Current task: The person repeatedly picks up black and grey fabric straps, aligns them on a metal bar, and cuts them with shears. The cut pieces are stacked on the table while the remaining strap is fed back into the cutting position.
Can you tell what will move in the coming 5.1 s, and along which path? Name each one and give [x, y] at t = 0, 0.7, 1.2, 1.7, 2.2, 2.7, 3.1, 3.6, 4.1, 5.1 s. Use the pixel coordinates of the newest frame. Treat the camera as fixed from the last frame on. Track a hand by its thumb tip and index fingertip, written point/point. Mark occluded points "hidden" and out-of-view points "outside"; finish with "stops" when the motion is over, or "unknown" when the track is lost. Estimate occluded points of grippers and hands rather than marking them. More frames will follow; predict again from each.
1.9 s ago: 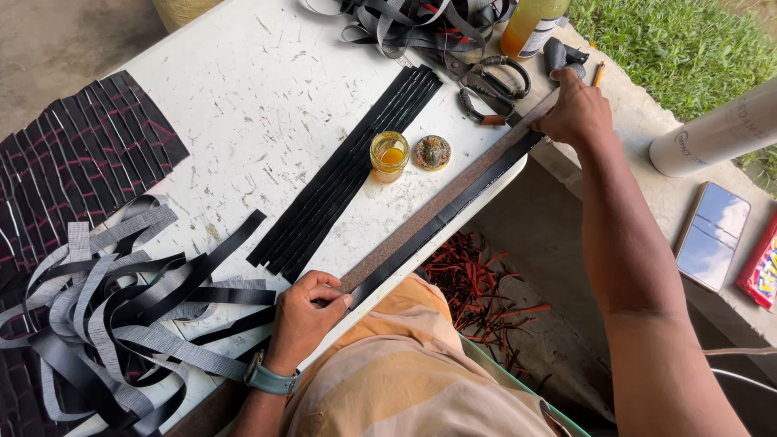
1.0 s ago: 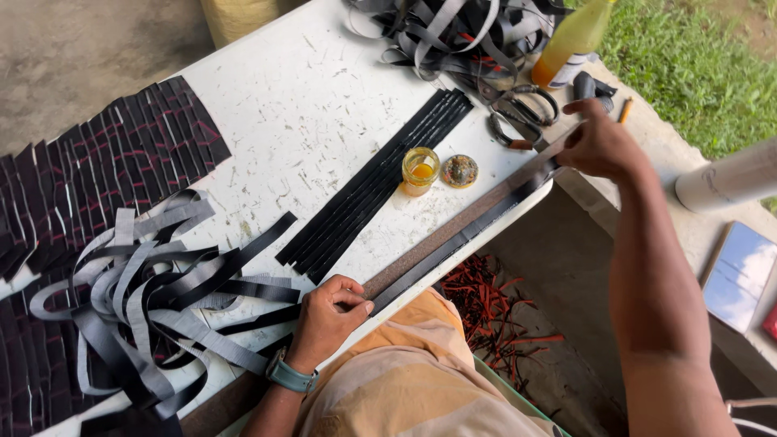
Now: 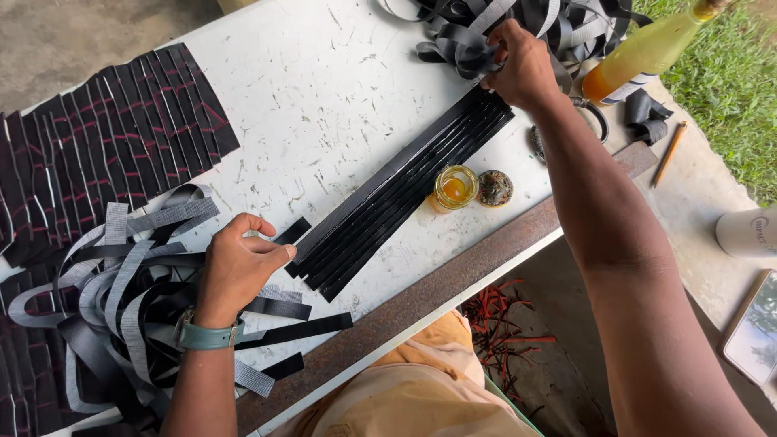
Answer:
black and grey strap: [388, 171] [386, 168] [386, 167] [404, 156] stops
black and grey strap: [291, 232] [291, 232] [291, 232] [187, 219] [241, 256] [487, 252] [485, 257] [501, 254] [495, 256] [492, 252]
left hand: [290, 251]/[271, 237] [292, 247]/[275, 235] [275, 243]/[256, 229] [189, 229]/[179, 227] [230, 292]/[211, 283] [373, 338]/[368, 322] [385, 331]/[372, 327] [393, 331]/[384, 323] [390, 328]/[380, 321] [385, 328]/[374, 318]
right hand: [485, 85]/[495, 42] [483, 82]/[489, 43] [481, 81]/[490, 54] [527, 30]/[534, 35] [286, 240]/[265, 136] [635, 171]/[658, 127] [613, 190]/[636, 157] [538, 199]/[493, 173] [518, 174]/[469, 179] [608, 247]/[635, 178]

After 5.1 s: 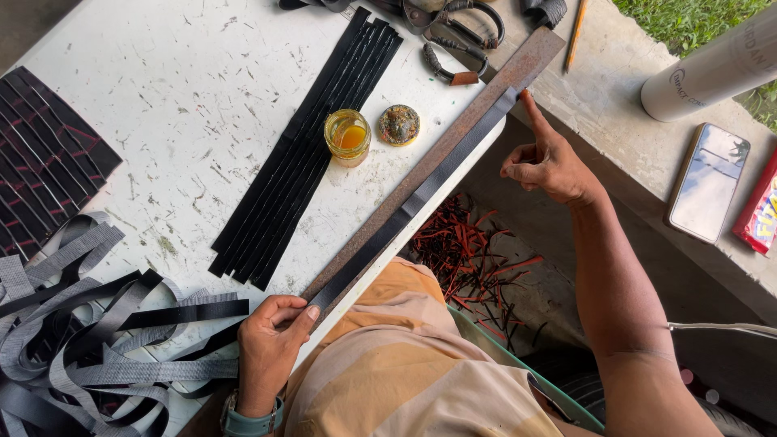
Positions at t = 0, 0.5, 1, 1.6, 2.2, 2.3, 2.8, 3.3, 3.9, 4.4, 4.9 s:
right hand: [514, 169]/[525, 93] [507, 193]/[503, 118] [476, 234]/[458, 167] [486, 226]/[466, 158] [390, 149]/[372, 135] [383, 144]/[360, 132] [385, 144]/[378, 136] [473, 234]/[478, 148] [455, 263]/[434, 186] [434, 283]/[405, 222] [393, 128]/[354, 131]

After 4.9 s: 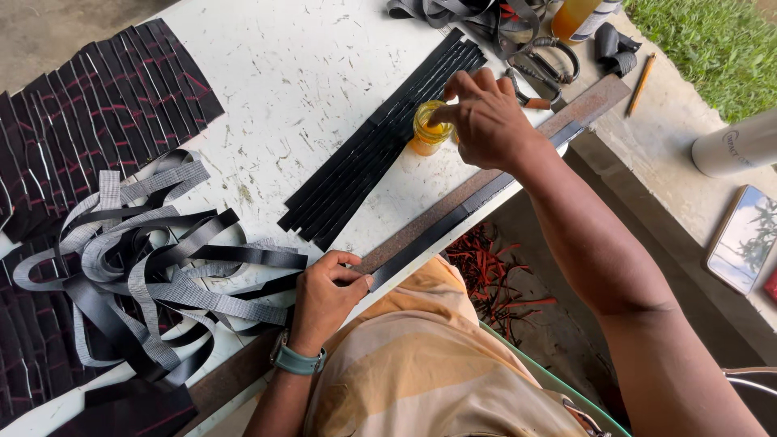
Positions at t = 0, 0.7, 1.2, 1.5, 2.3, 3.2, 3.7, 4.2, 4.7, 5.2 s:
black and grey strap: [469, 205] [467, 203] [471, 204] [469, 205] [467, 206] [467, 206] [467, 202] [469, 201] [467, 202] [458, 172]
left hand: [370, 278]/[358, 262] [367, 279]/[353, 266] [369, 279]/[355, 268] [367, 280]/[353, 268] [366, 281]/[352, 269] [367, 281]/[354, 270] [366, 278]/[353, 269] [364, 279]/[352, 266] [366, 280]/[355, 265] [328, 274]/[313, 255]
right hand: [470, 128]/[432, 125] [498, 291]/[462, 208] [470, 304]/[447, 231] [440, 315]/[411, 257] [421, 313]/[399, 273] [437, 300]/[409, 262] [467, 273]/[438, 240] [582, 113]/[598, 65] [571, 123]/[579, 70] outside

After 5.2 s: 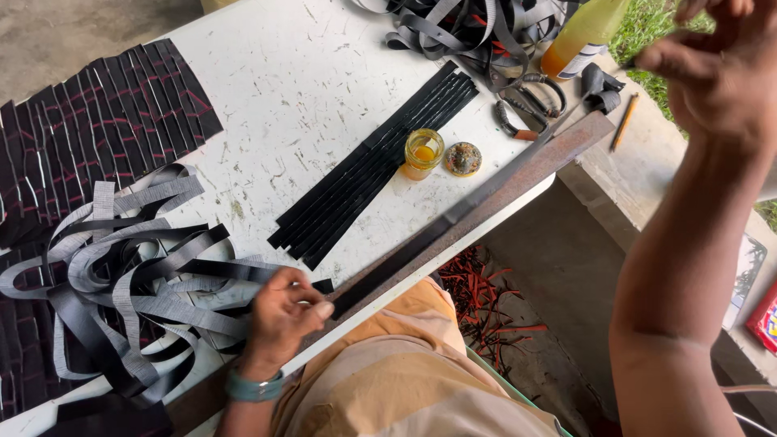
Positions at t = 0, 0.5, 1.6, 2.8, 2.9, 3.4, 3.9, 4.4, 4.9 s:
black and grey strap: [459, 211] [354, 156] [371, 141] stops
black and grey strap: hidden hidden hidden [330, 279] [354, 258] [474, 230] [472, 229] [473, 236] [471, 236]
left hand: [326, 302]/[312, 282] [259, 232]/[234, 219] [269, 223]/[249, 211] [325, 293]/[318, 286] [324, 294]/[316, 285] [373, 299]/[365, 296] [376, 299]/[362, 293] [369, 299]/[361, 294] [368, 295]/[359, 290]
right hand: [645, 52]/outside [442, 74]/[440, 20] [467, 47]/[472, 29] [358, 268]/[349, 218] [437, 209]/[430, 158] [592, 157]/[617, 124] [581, 160]/[616, 109] [465, 162]/[439, 162] [536, 186]/[507, 171]

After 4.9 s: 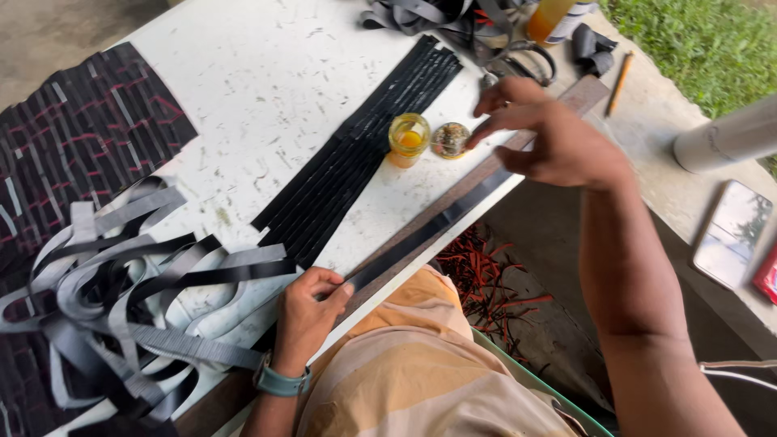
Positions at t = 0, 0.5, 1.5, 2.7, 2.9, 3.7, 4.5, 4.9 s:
left hand: [351, 286]/[342, 282] [349, 287]/[339, 283] [353, 298]/[347, 295] [355, 301]/[347, 297] [351, 297]/[345, 293] [362, 300]/[353, 294] [350, 292]/[337, 285] [352, 294]/[337, 286]
right hand: [508, 157]/[475, 145] [565, 187]/[571, 127] [542, 212]/[532, 152] [558, 196]/[539, 158] [520, 185]/[498, 153] [441, 129]/[407, 143] [514, 263]/[506, 179] [504, 254]/[503, 180]

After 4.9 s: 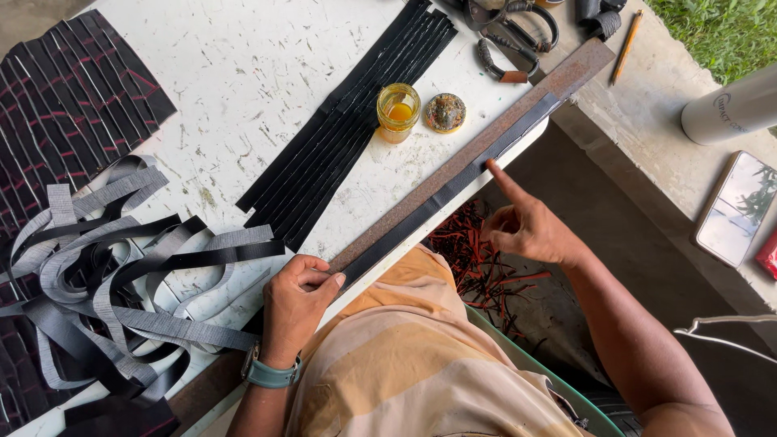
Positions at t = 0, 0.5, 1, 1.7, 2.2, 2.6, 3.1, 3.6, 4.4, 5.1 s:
black and grey strap: [443, 195] [435, 200] [429, 204] [428, 205] [435, 202] [439, 195] [447, 190] [340, 113] [309, 97] [295, 91]
left hand: [341, 276]/[327, 268] [340, 277]/[327, 266] [341, 278]/[327, 267] [341, 276]/[330, 264] [336, 279]/[326, 266] [342, 279]/[332, 265] [347, 276]/[338, 262] [232, 240]/[217, 227] [233, 193]/[216, 185] [238, 248]/[231, 234]
right hand: [496, 235]/[496, 159] [454, 272]/[429, 212] [415, 303]/[385, 255] [394, 318]/[349, 291] [549, 99]/[571, 51] [535, 113]/[563, 49] [539, 108]/[554, 46] outside [391, 15]/outside [383, 137]/[371, 83]

